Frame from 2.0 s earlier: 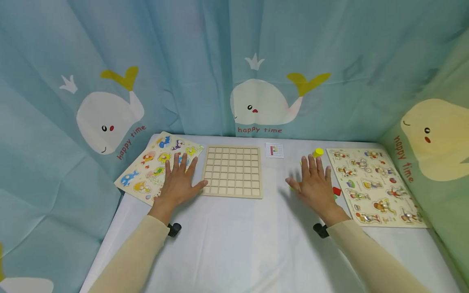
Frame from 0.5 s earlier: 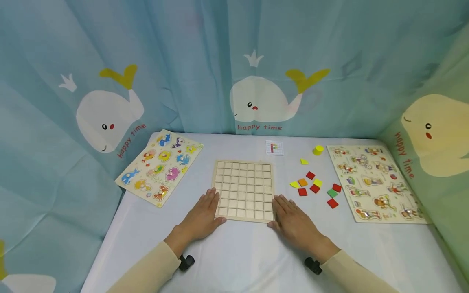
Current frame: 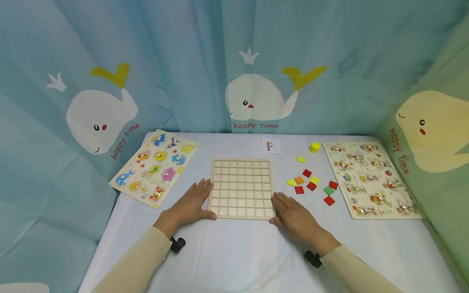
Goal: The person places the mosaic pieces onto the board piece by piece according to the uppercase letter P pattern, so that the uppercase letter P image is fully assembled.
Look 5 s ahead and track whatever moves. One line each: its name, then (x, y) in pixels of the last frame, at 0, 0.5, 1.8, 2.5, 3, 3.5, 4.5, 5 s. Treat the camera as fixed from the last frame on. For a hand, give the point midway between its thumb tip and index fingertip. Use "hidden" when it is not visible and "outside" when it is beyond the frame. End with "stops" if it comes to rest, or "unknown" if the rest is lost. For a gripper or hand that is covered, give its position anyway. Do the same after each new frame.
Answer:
right hand: (281, 209) (281, 208) (285, 203) (311, 191) (310, 192) (310, 193) (308, 181) (297, 179)

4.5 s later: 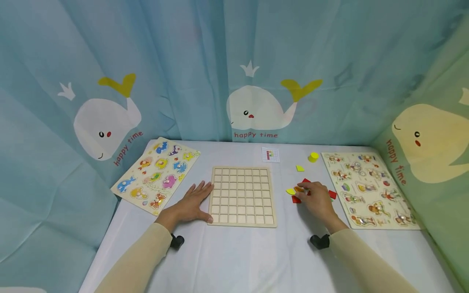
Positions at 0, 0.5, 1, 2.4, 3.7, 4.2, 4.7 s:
yellow quarter-circle tile: (291, 192) (286, 190) (285, 188) (281, 186) (254, 173) (250, 177) (248, 178)
right hand: (307, 189) (296, 187) (294, 189) (291, 186) (263, 173) (258, 177) (258, 179)

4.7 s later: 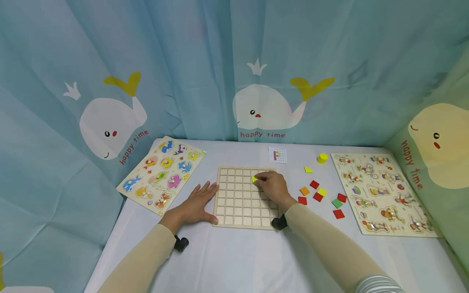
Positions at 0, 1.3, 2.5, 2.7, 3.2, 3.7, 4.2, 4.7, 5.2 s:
orange square tile: (304, 191) (304, 191) (304, 191) (304, 191) (304, 190) (300, 189) (300, 188) (300, 183) (294, 180)
right hand: (264, 180) (264, 181) (307, 179) (317, 184) (315, 192) (312, 189) (312, 190) (312, 184) (307, 179)

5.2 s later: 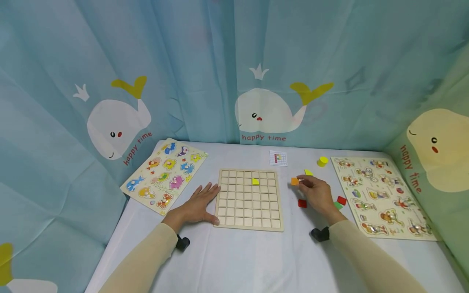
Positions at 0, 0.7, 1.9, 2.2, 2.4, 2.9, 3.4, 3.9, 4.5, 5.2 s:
orange square tile: (295, 181) (282, 177) (253, 175) (251, 178) (250, 179) stops
right hand: (307, 181) (294, 177) (264, 175) (262, 178) (261, 179) stops

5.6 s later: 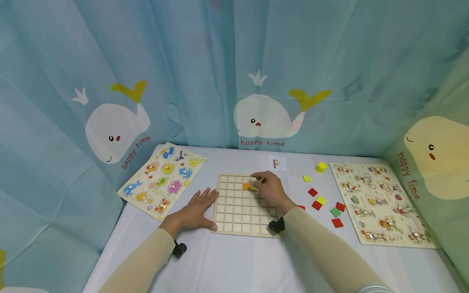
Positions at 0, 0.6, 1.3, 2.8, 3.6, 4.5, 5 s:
right hand: (260, 180) (284, 177) (321, 184) (320, 194) (319, 193) (319, 192) (320, 188)

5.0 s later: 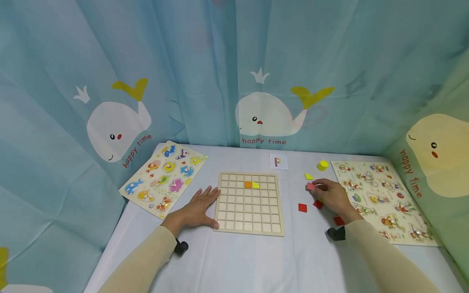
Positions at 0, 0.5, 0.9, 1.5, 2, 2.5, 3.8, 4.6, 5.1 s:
red square tile: (311, 186) (304, 183) (294, 182) (272, 179) (254, 178) (244, 181) (240, 184) stops
right hand: (321, 186) (316, 183) (306, 183) (284, 179) (264, 178) (254, 181) (250, 185) stops

